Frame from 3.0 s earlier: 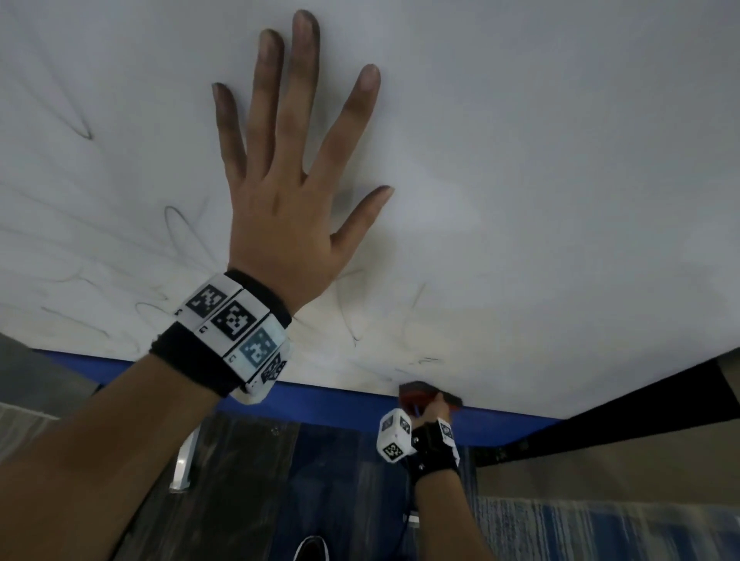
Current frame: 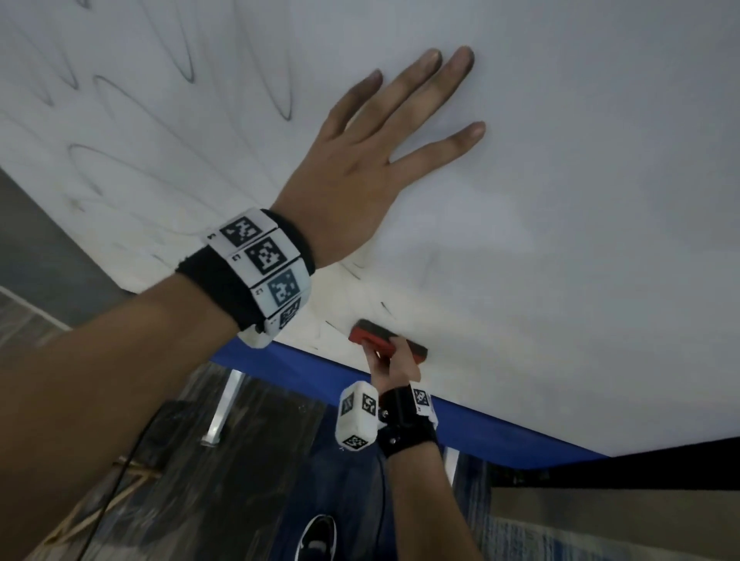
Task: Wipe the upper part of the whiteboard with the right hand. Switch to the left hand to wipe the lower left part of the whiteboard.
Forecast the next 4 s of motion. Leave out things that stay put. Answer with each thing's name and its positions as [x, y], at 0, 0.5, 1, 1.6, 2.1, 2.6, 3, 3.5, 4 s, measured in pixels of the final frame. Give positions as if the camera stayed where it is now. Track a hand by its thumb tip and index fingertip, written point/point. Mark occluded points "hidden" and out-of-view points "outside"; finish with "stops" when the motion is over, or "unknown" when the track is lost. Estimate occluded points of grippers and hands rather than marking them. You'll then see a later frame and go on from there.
red whiteboard eraser: [387, 341] [378, 354] [370, 364] [322, 292] hidden hidden hidden hidden hidden

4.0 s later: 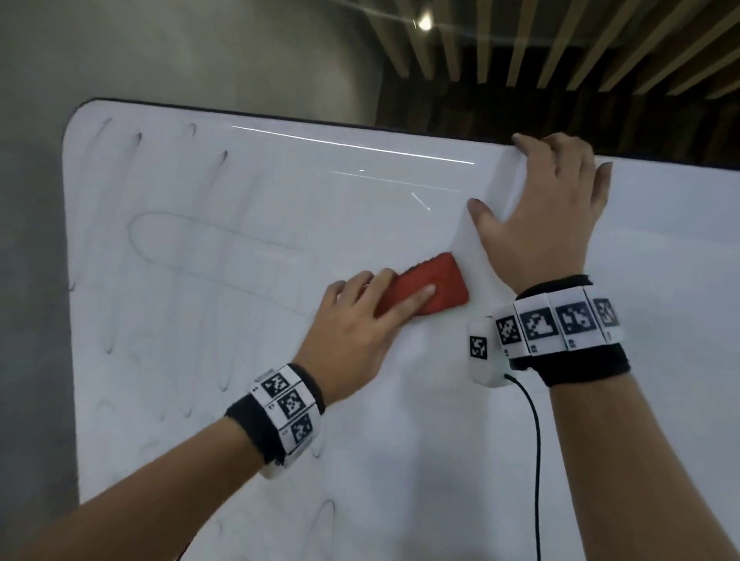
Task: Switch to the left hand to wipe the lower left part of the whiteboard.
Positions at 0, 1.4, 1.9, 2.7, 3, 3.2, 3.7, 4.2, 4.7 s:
red whiteboard eraser: [421, 289] [189, 150] [193, 161] [115, 152] [98, 152] [120, 147] [102, 230] [114, 268] [195, 230]
left hand: [396, 321]/[425, 284] [209, 179]/[178, 141] [210, 195]/[186, 156] [129, 179]/[108, 145] [117, 175]/[88, 140] [139, 174]/[115, 137] [123, 252]/[90, 222] [128, 287]/[95, 256] [192, 257]/[180, 218]
right hand: [476, 200]/[523, 142] [329, 165]/[333, 111] [308, 156]/[326, 118] [252, 146]/[288, 118] [255, 144]/[291, 118] [255, 144]/[291, 116] [255, 149]/[291, 117] [253, 153]/[290, 116] [252, 164]/[288, 112]

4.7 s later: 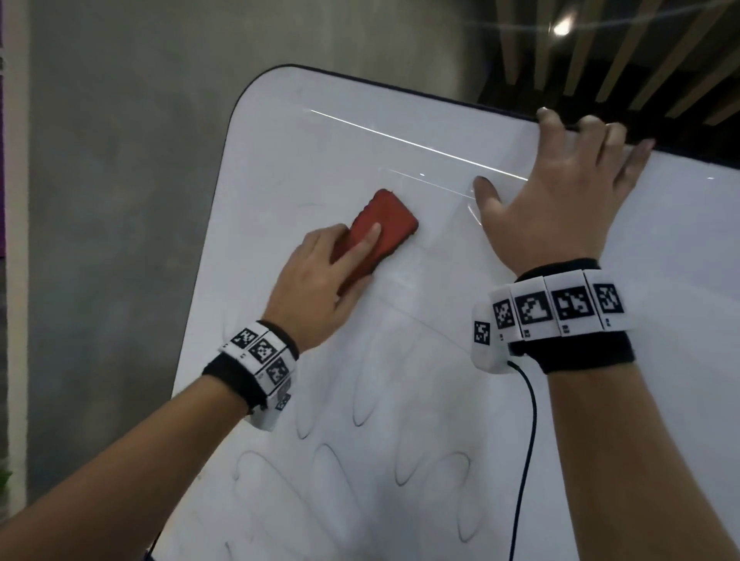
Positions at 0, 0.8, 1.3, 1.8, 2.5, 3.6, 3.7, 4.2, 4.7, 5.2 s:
red whiteboard eraser: [372, 237] [372, 214] [395, 278] [453, 350] [415, 336] [490, 524] outside [462, 508] [404, 427] [270, 328]
left hand: [361, 268]/[360, 220] [370, 251]/[360, 204] [396, 313]/[385, 264] [437, 382]/[448, 341] [439, 364]/[413, 319] outside/[498, 526] outside [454, 541]/[468, 500] [400, 461]/[402, 417] [290, 344]/[259, 313]
right hand: [486, 175]/[554, 116] [487, 188]/[552, 112] [513, 272]/[550, 185] [575, 327]/[648, 271] [612, 365]/[662, 309] [611, 402]/[651, 338] [610, 402]/[649, 337] [608, 401]/[648, 341] [581, 384]/[635, 332] [468, 400]/[484, 335]

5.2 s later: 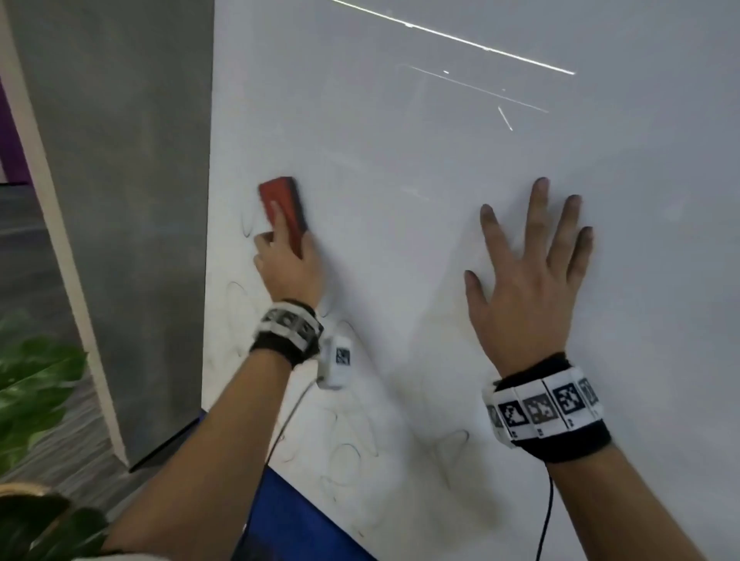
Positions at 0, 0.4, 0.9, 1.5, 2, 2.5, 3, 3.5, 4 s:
red whiteboard eraser: [284, 215] [284, 202] [230, 238] [273, 266] [357, 302] [353, 320] [401, 382] [439, 411] [446, 477]
left hand: [305, 231]/[273, 201] [304, 221]/[274, 187] [250, 244]/[214, 237] [295, 283]/[264, 258] [372, 323]/[346, 290] [375, 336]/[343, 310] [429, 398]/[391, 371] [466, 429]/[424, 400] [471, 486]/[432, 461]
right hand: [476, 270]/[495, 204] [427, 275]/[411, 218] [424, 279]/[408, 221] [422, 283]/[405, 225] [476, 306]/[479, 249] [505, 347]/[497, 290] [534, 387]/[523, 330] [613, 458]/[619, 405] [616, 483]/[625, 426]

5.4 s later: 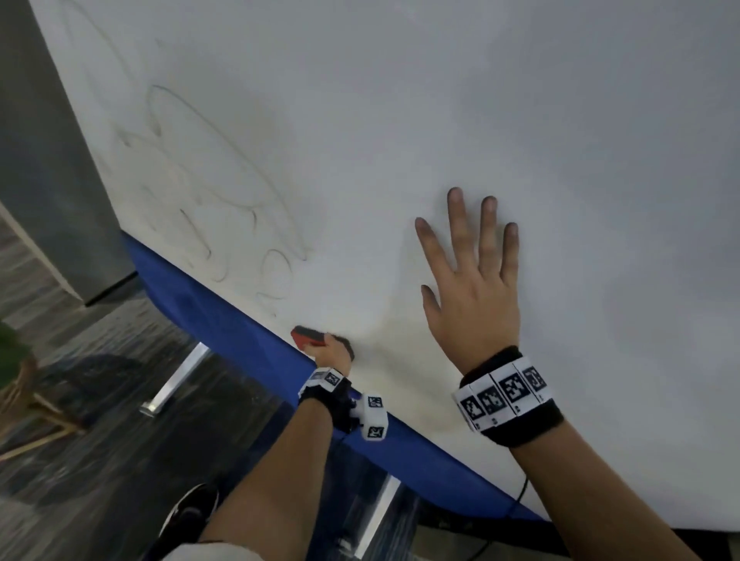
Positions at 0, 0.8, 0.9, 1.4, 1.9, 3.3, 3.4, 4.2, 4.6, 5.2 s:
red whiteboard eraser: [321, 342] [295, 332] [275, 297] [321, 359] [291, 245] [226, 180] [201, 192] [134, 93] [120, 66] [80, 75]
left hand: [324, 337]/[309, 344] [297, 319]/[280, 331] [283, 291]/[259, 293] [322, 347]/[309, 359] [310, 250]/[271, 235] [246, 183]/[208, 169] [213, 188]/[182, 187] [149, 92]/[110, 86] [139, 67]/[94, 52] [95, 70]/[54, 63]
right hand: [435, 279]/[433, 212] [412, 279]/[421, 217] [412, 280]/[421, 219] [409, 282]/[417, 224] [413, 283]/[418, 225] [344, 142]/[390, 17] [343, 142]/[389, 18] [277, 102]/outside [257, 71]/outside [234, 75]/outside

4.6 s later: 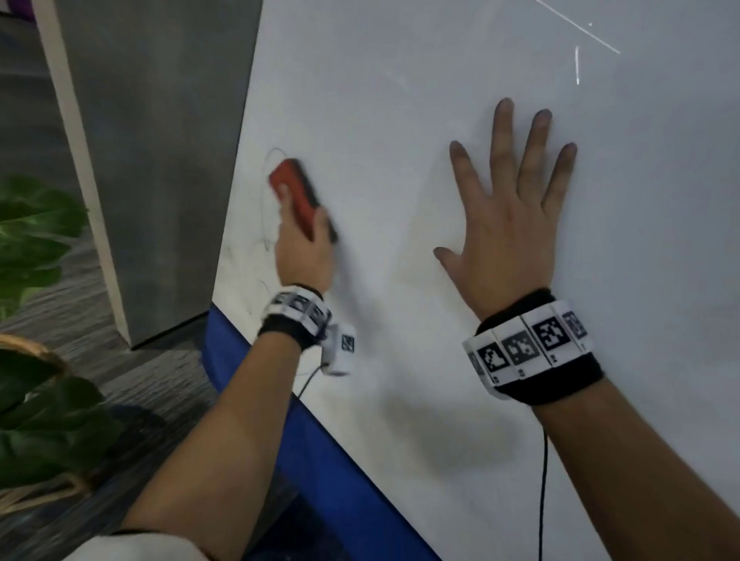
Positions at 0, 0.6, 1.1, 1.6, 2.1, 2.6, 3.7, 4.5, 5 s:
red whiteboard eraser: [302, 202] [260, 198] [262, 318] [241, 285] [294, 256] [327, 285] [314, 339] [361, 322] [697, 419]
left hand: [319, 208]/[282, 188] [275, 199]/[240, 185] [267, 310]/[245, 312] [244, 278]/[222, 276] [309, 266]/[272, 241] [338, 293]/[302, 272] [323, 343]/[295, 335] [372, 328]/[336, 311] [673, 467]/[664, 385]
right hand: [445, 248]/[471, 141] [419, 243]/[458, 139] [415, 243]/[446, 150] [410, 244]/[434, 162] [405, 250]/[418, 181] [422, 312]/[422, 246] [429, 333]/[421, 279] [519, 448]/[494, 398] outside

